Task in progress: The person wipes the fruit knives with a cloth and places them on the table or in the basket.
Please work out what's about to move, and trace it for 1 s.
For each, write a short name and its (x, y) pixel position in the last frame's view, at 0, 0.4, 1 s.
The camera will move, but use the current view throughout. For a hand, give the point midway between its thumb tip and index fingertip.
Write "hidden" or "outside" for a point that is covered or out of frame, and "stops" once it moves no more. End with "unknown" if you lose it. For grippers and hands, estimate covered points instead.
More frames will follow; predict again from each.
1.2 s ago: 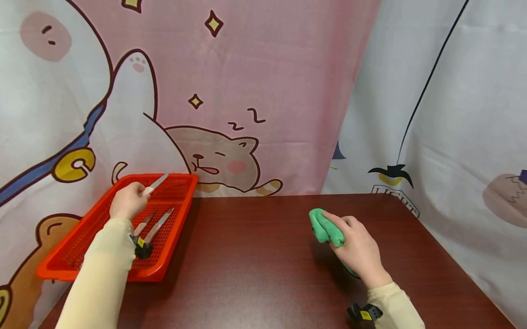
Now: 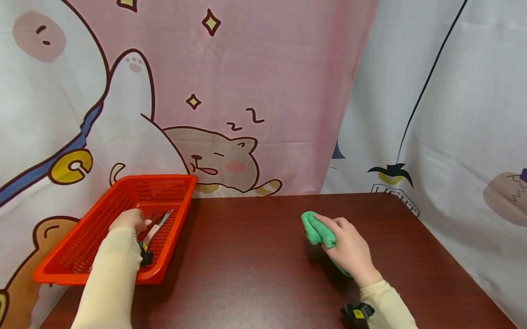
green cloth: (318, 230) (314, 230) (298, 239)
right hand: (326, 230) (321, 229) (306, 237)

